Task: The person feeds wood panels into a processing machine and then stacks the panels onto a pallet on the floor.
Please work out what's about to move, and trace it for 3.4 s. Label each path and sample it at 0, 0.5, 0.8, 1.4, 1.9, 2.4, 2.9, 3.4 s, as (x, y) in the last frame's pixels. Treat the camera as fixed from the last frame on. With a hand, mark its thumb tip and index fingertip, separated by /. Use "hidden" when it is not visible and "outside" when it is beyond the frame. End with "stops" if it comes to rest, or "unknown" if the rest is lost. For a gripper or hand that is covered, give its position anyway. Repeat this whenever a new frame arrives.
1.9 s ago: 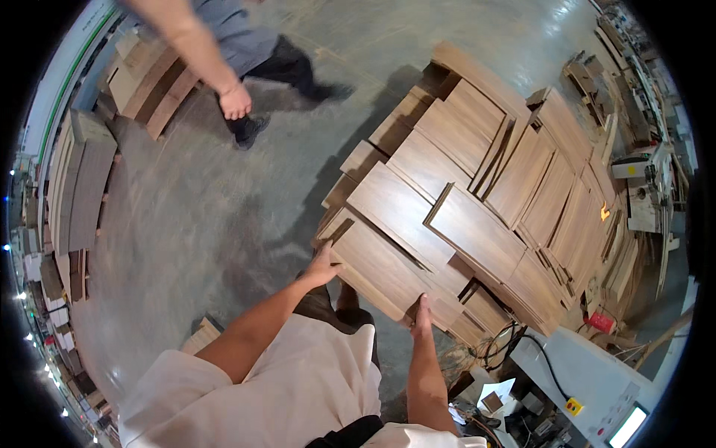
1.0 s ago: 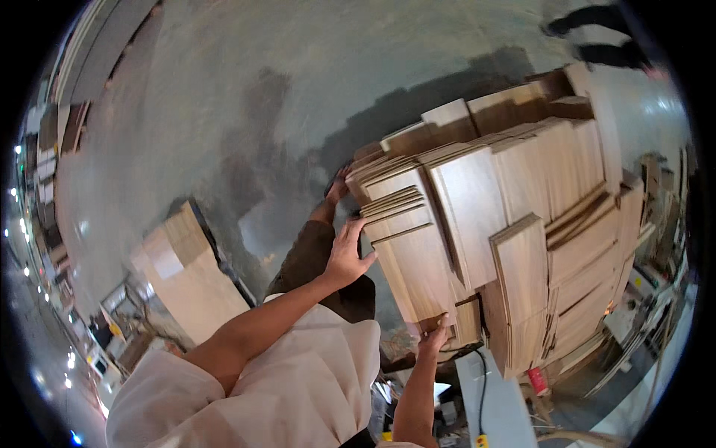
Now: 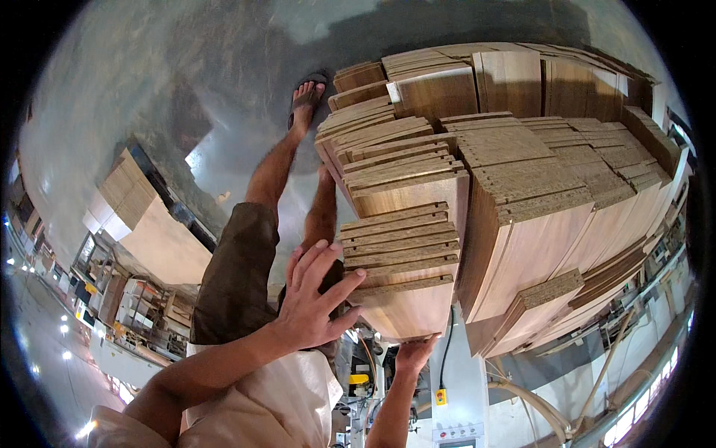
first bunch of wood-grain panels: (405, 302) (409, 298) (409, 301) (404, 294) (420, 394) (406, 423) (371, 428) (340, 447)
left hand: (357, 310)/(361, 273) (368, 327)/(369, 283) (365, 338)/(367, 293) (364, 305)/(363, 281) outside outside (361, 439)/(377, 415) (357, 419)/(363, 406)
right hand: (441, 335)/(429, 319) (440, 335)/(428, 314) (439, 337)/(428, 318) (438, 331)/(427, 309) (447, 356)/(444, 323) (421, 408)/(419, 384) (348, 447)/(361, 428) outside/(332, 446)

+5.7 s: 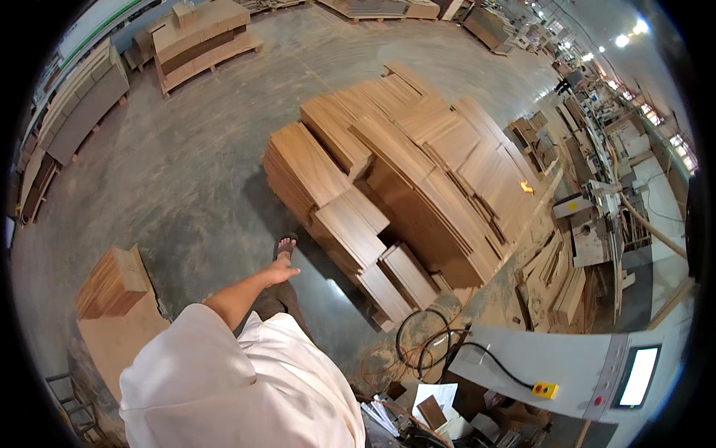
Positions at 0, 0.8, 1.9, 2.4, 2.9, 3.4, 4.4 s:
second bunch of wood-grain panels: (308, 162) (305, 164) (360, 151) (388, 174) (405, 171) (408, 170) (393, 127)
left hand: (297, 269)/(289, 266) (279, 154)/(270, 157) (333, 148)/(345, 117) (346, 156)/(387, 135) (370, 121)/(398, 142) (376, 135)/(392, 143) (368, 110)/(376, 125)

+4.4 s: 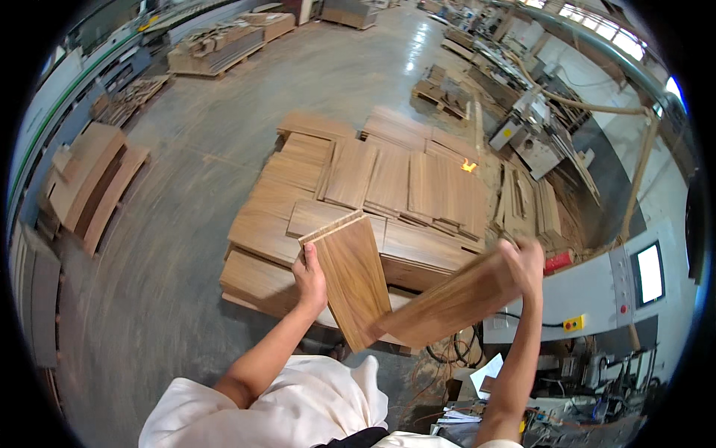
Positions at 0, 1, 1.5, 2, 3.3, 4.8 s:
second bunch of wood-grain panels: (352, 280) (367, 304) (386, 290) (421, 307) (460, 376) hidden
left hand: (305, 244)/(319, 244) (313, 271)/(342, 265) (326, 249)/(346, 248) (394, 313)/(394, 289) (421, 336)/(421, 334) (368, 376)/(361, 381)
right hand: (498, 247)/(509, 261) (359, 270)/(374, 237) (431, 353)/(420, 342) (437, 353)/(418, 327) (472, 445)/(466, 410) unknown

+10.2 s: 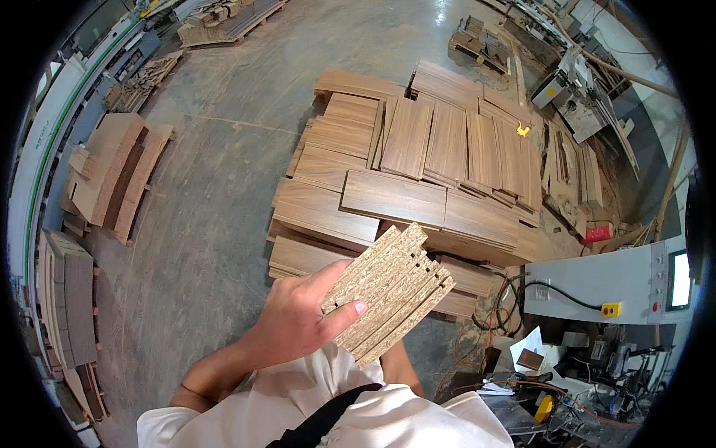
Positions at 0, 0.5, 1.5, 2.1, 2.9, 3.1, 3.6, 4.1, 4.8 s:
thick bunch of wood-grain panels: (398, 308) (391, 292) (382, 258) (387, 243) (429, 259) (476, 305) (489, 374) (468, 392) (448, 418)
thin bunch of wood-grain panels: (367, 269) (351, 255) (347, 209) (351, 182) (309, 172) (317, 198) (362, 199) (383, 196) (387, 192)
left hand: (359, 306)/(356, 268) (358, 322)/(345, 262) (341, 253)/(335, 224) (328, 224)/(320, 192) (251, 141)/(265, 145) (266, 172)/(275, 184) (311, 170)/(319, 184) (348, 196)/(344, 201) outside/(426, 443)
right hand: (418, 285)/(389, 269) (416, 285)/(389, 261) (421, 276)/(396, 250) (413, 278)/(391, 251) (432, 334)/(429, 308) (448, 370)/(456, 345) (428, 417)/(442, 393) (403, 426)/(423, 400) (422, 441)/(436, 417)

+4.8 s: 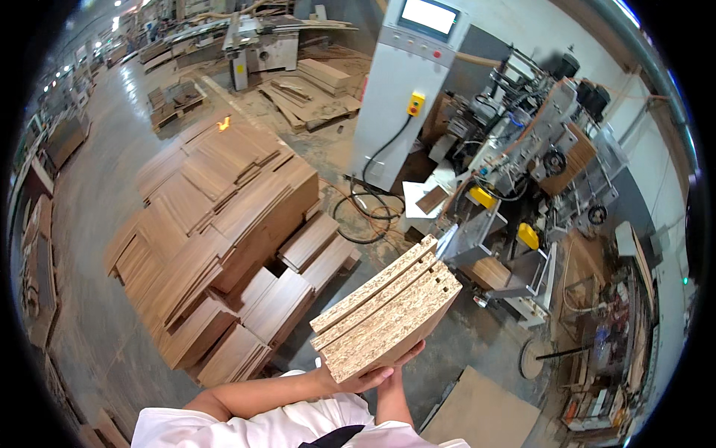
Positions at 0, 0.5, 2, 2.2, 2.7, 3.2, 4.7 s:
thick bunch of wood-grain panels: (388, 314) (416, 280) (603, 113) (607, 113) (591, 119) (590, 133) hidden
left hand: (383, 375)/(386, 350) (430, 318)/(411, 286) (387, 215)/(382, 221) (346, 280)/(340, 283) (372, 294)/(372, 302) (366, 285)/(365, 292) (354, 303)/(359, 312)
right hand: (423, 341)/(403, 320) (457, 318)/(435, 298) (623, 143)/(619, 142) (623, 127)/(620, 130) (602, 121)/(598, 121) (598, 125)/(592, 130) unknown

